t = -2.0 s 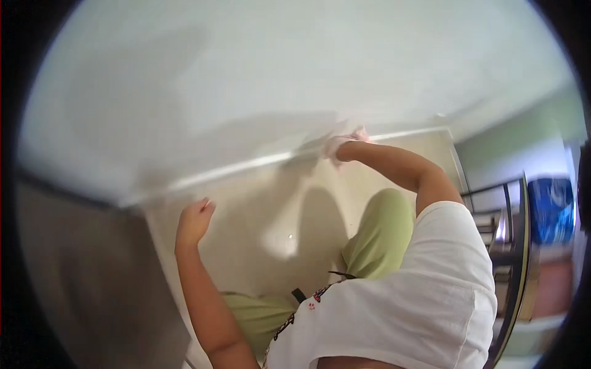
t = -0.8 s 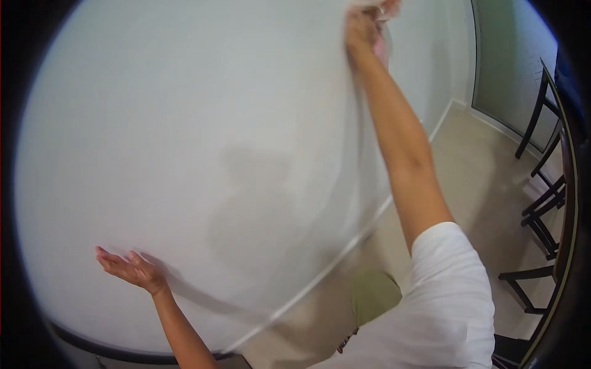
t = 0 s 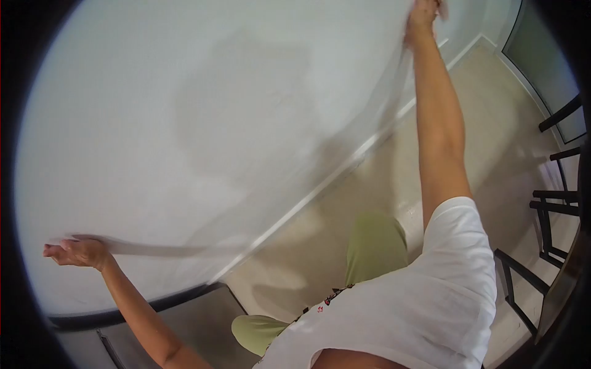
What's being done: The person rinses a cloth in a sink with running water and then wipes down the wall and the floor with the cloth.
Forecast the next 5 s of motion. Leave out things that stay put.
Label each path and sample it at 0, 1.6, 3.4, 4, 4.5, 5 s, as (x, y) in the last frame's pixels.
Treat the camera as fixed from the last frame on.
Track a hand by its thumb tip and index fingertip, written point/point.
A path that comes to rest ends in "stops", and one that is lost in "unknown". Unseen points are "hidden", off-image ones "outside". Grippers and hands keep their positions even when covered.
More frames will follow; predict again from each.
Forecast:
pink cloth: (436, 9) (315, 136) (414, 108) (321, 184) hidden hidden
left hand: (64, 236)/(46, 243) (46, 227)/(42, 232) (52, 236)/(34, 247) (59, 257)/(41, 267) unknown
right hand: (392, 9)/(404, 4) (319, 135)/(325, 116) (407, 87)/(414, 86) (311, 175)/(317, 173) unknown

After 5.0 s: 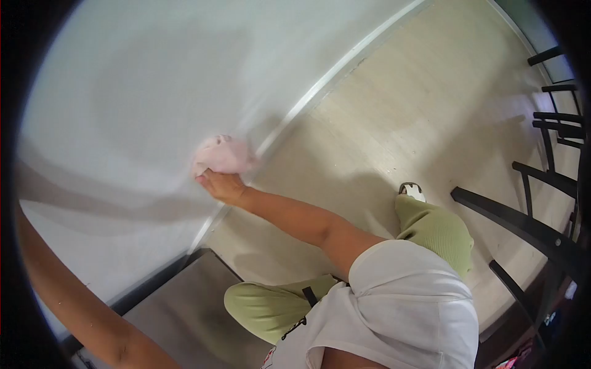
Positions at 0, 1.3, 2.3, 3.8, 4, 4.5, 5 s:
pink cloth: hidden hidden (199, 216) (368, 65) (356, 68) (223, 208) (259, 282)

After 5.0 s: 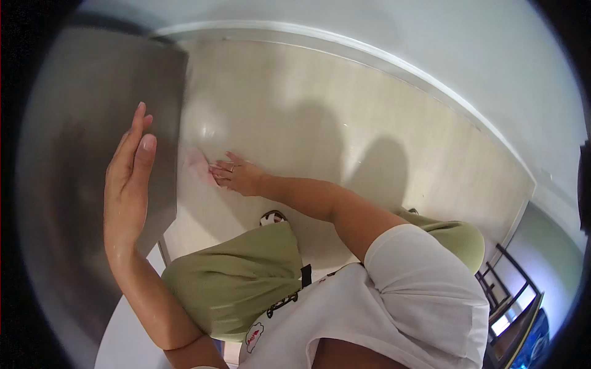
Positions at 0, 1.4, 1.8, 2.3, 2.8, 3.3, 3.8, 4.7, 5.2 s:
pink cloth: (203, 167) (345, 129) (455, 199) (355, 178) (421, 122) (470, 207) (468, 130) (361, 57) (198, 157)
left hand: (153, 134)/(146, 108) (372, 48)/(338, 28) (415, 86)/(387, 61) (431, 114)/(410, 89) (404, 91)/(387, 67) (294, 119)/(263, 108) (338, 159)/(307, 138) (348, 257)/(309, 234) (287, 265)/(249, 239)
right hand: (228, 182)/(217, 170) (350, 154)/(349, 140) (436, 203)/(448, 195) (357, 197)/(359, 185) (402, 147)/(414, 130) (467, 201)/(472, 205) (452, 138)/(461, 126) (352, 88)/(352, 64) (211, 173)/(197, 163)

